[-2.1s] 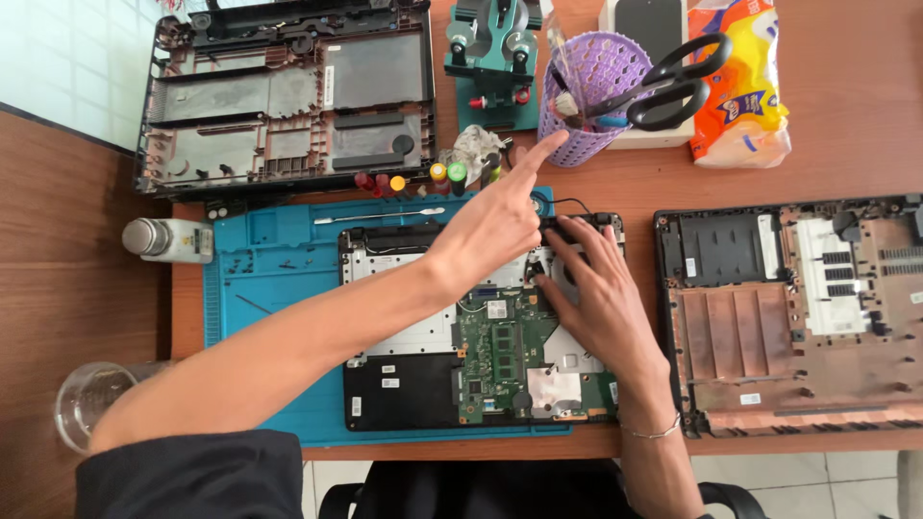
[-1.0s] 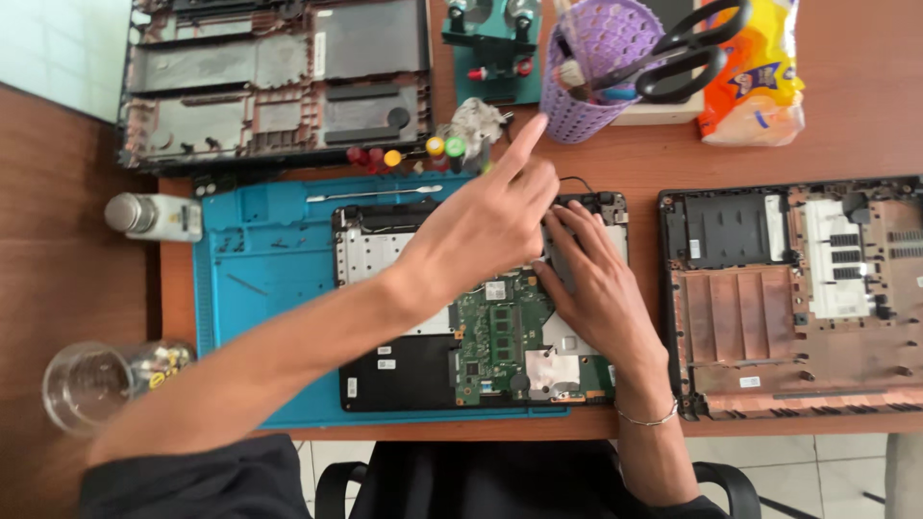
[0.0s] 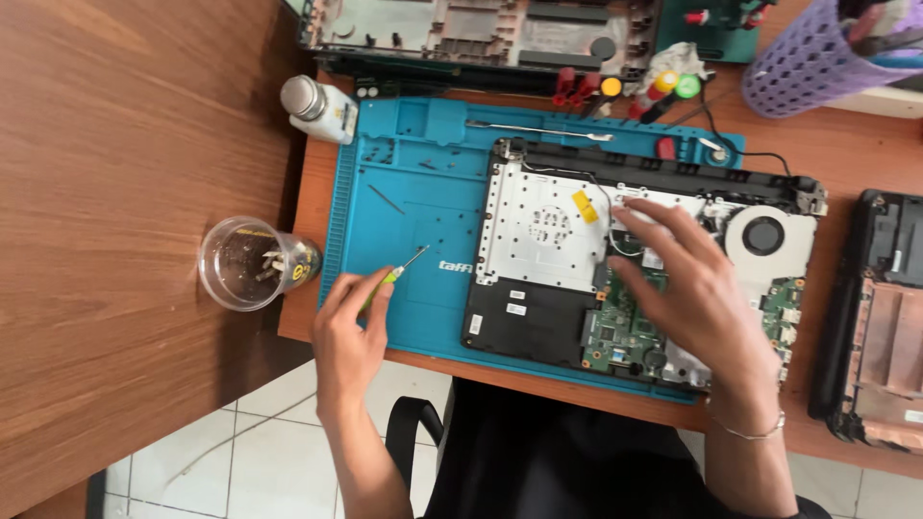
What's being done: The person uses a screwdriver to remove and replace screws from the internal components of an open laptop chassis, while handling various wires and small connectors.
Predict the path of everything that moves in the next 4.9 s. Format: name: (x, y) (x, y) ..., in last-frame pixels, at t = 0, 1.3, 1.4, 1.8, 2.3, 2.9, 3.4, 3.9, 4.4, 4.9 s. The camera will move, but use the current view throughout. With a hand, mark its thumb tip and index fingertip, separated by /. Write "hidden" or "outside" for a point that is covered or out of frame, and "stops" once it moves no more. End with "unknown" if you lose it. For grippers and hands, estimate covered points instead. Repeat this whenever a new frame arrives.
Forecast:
lime green precision screwdriver: (392, 275) (477, 248) (486, 246) (501, 243) (498, 252) (498, 244) (488, 228) (488, 145) (500, 137) (501, 138)
tiny black screw: (427, 247) (534, 238) (538, 235) (557, 232) hidden hidden hidden hidden hidden hidden
left hand: (388, 284)/(388, 269) (472, 245)/(474, 243) (479, 243)/(481, 239) (493, 242)/(491, 235) (490, 256)/(489, 243) (490, 251)/(489, 238) (493, 238)/(479, 226) (489, 153)/(472, 152) (497, 145)/(478, 143) (500, 149)/(478, 146)
right hand: (607, 264)/(613, 209) (531, 249)/(531, 233) (541, 242)/(544, 231) (556, 242)/(571, 231) (548, 254)/(561, 237) (540, 255)/(551, 243) (534, 251)/(552, 201) (544, 231)/(548, 170) (545, 234)/(551, 171) (549, 225)/(555, 164)

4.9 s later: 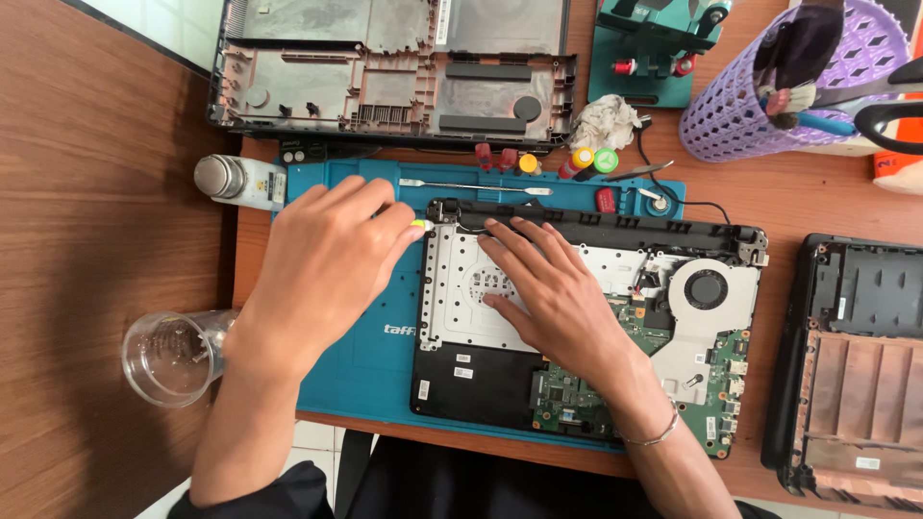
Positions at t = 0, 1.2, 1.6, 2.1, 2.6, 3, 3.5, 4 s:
lime green precision screwdriver: (418, 223) (443, 285) (442, 288) (450, 290) (452, 289) (449, 280) (422, 218) (424, 216)
left hand: (418, 236)/(395, 234) (438, 298)/(430, 285) (437, 300)/(425, 290) (442, 305)/(436, 293) (454, 304)/(439, 292) (451, 295)/(440, 285) (421, 227)/(403, 224) (423, 223)/(406, 220)
right hand: (485, 297)/(484, 235) (484, 290)/(501, 278) (484, 292)/(500, 282) (484, 293)/(500, 283) (485, 292)/(502, 282) (483, 297)/(502, 262) stops

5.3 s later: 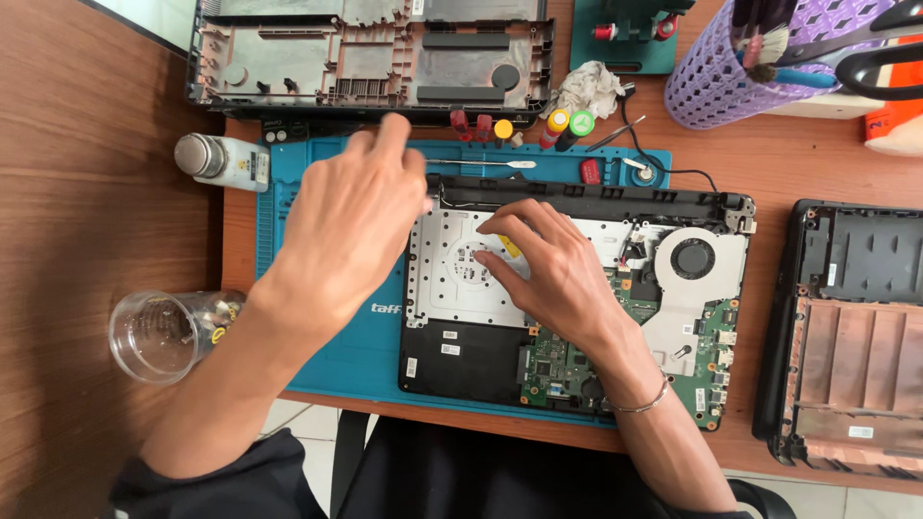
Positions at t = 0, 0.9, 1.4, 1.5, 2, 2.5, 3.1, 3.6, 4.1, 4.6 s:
left hand: (413, 201)/(394, 179) (385, 179)/(373, 178) (380, 178)/(367, 184) (385, 183)/(371, 183) (367, 185)/(365, 185) (357, 189)/(360, 171) (380, 186)/(357, 189) (373, 183)/(364, 185) (364, 184)/(355, 187) (383, 186)/(378, 182)

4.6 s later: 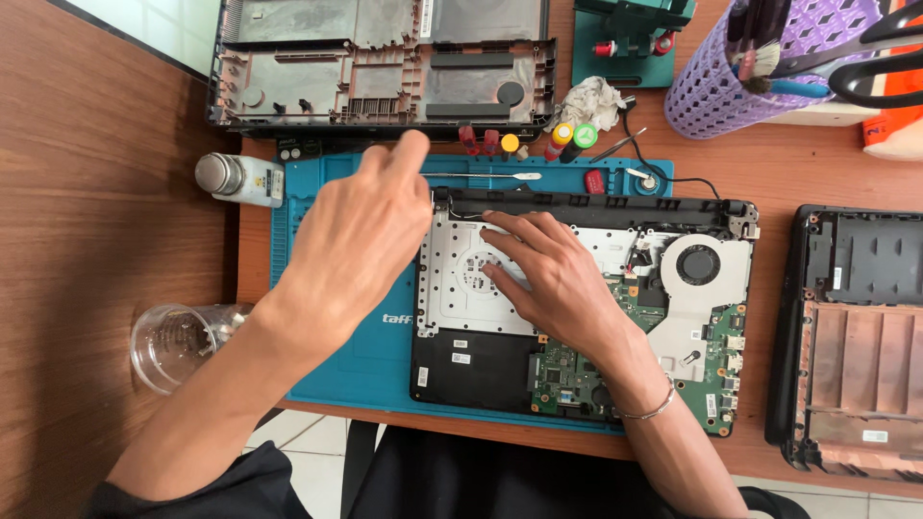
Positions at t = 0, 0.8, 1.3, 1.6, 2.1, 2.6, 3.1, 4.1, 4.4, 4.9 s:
lime green precision screwdriver: hidden hidden (359, 244) (343, 278) (322, 273) (347, 244) (352, 235) (386, 258) (391, 255) (398, 251)
tiny black screw: hidden hidden hidden hidden hidden (393, 229) (402, 221) (438, 251) stops
left hand: (389, 197)/(384, 193) (376, 195)/(366, 197) (356, 257)/(336, 247) (340, 289)/(323, 281) (317, 280)/(304, 273) (340, 250)/(327, 254) (348, 242)/(334, 244) (379, 267)/(366, 258) (384, 268)/(373, 256) (400, 259)/(380, 245)
right hand: (486, 271)/(486, 236) (487, 273)/(484, 237) (463, 270)/(458, 233) (405, 282)/(407, 257) (398, 263)/(399, 254) (462, 244)/(455, 221) (457, 252)/(449, 223) (444, 261)/(444, 250) stops

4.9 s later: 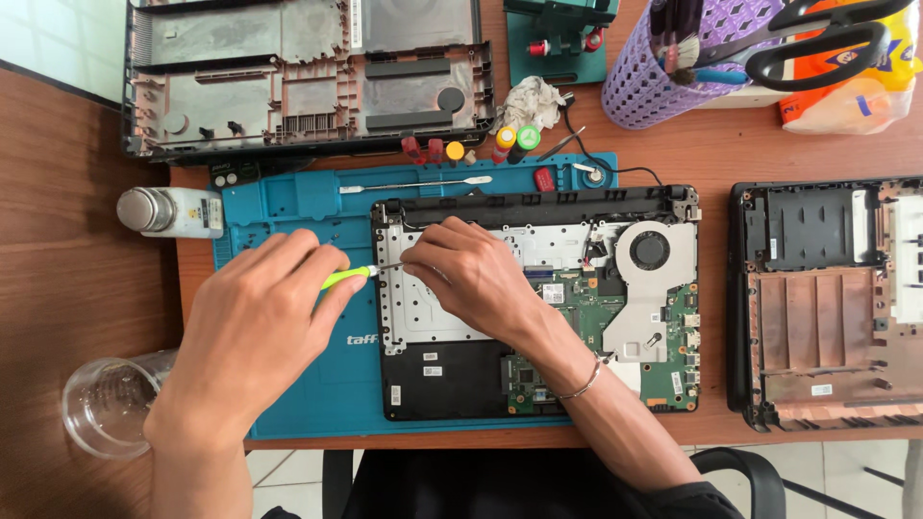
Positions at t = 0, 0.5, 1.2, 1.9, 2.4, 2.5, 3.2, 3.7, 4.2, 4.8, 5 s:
lime green precision screwdriver: (355, 272) (350, 264) (343, 222) (351, 218) (362, 222) (362, 225) (384, 264) (388, 277) (388, 276) (387, 275) (381, 272)
left hand: (358, 281)/(336, 269) (350, 275)/(333, 269) (336, 229)/(318, 226) (344, 225)/(326, 227) (350, 224)/(336, 231) (348, 225)/(334, 232) (383, 270)/(366, 269) (387, 285)/(372, 282) (383, 287)/(367, 284) (385, 287)/(364, 284) (377, 280)/(346, 286)
right hand: (410, 273)/(408, 264) (409, 274)/(405, 243) (425, 273)/(410, 237) (426, 274)/(412, 234) (425, 274)/(413, 234) (425, 273)/(413, 233) (440, 283)/(426, 247) (440, 279)/(419, 249) (427, 285)/(423, 268) (427, 279)/(432, 269) (426, 272)/(428, 257)

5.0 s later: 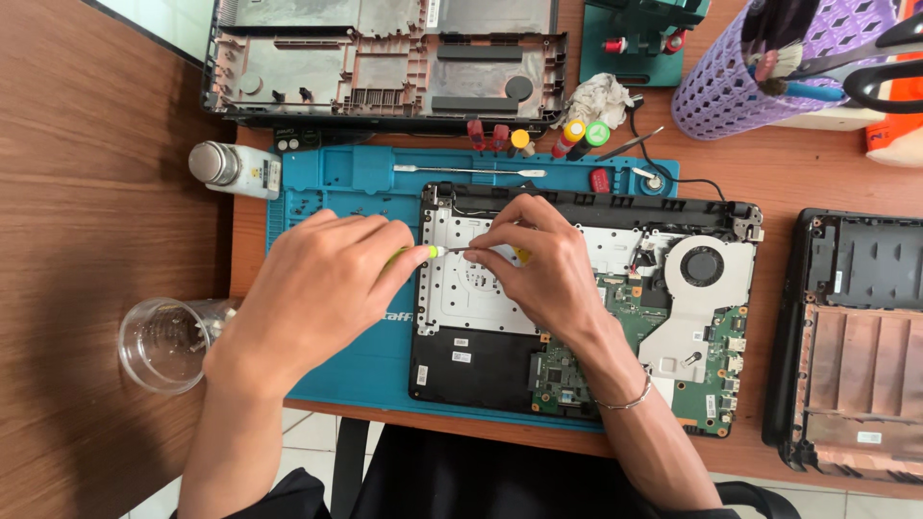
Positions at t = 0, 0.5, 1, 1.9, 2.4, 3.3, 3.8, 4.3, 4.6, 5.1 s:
lime green precision screwdriver: (430, 251) (399, 204) (403, 198) hidden hidden hidden hidden hidden hidden hidden
left hand: (425, 257)/(394, 259) (399, 206)/(374, 208) (400, 198)/(372, 201) (402, 202)/(406, 190) (398, 203)/(404, 190) (402, 195)/(400, 192) (397, 196)/(400, 188) (391, 199)/(393, 191) (392, 194)/(393, 189) (405, 201)/(403, 197)
right hand: (470, 258)/(475, 243) (471, 257)/(473, 219) stops

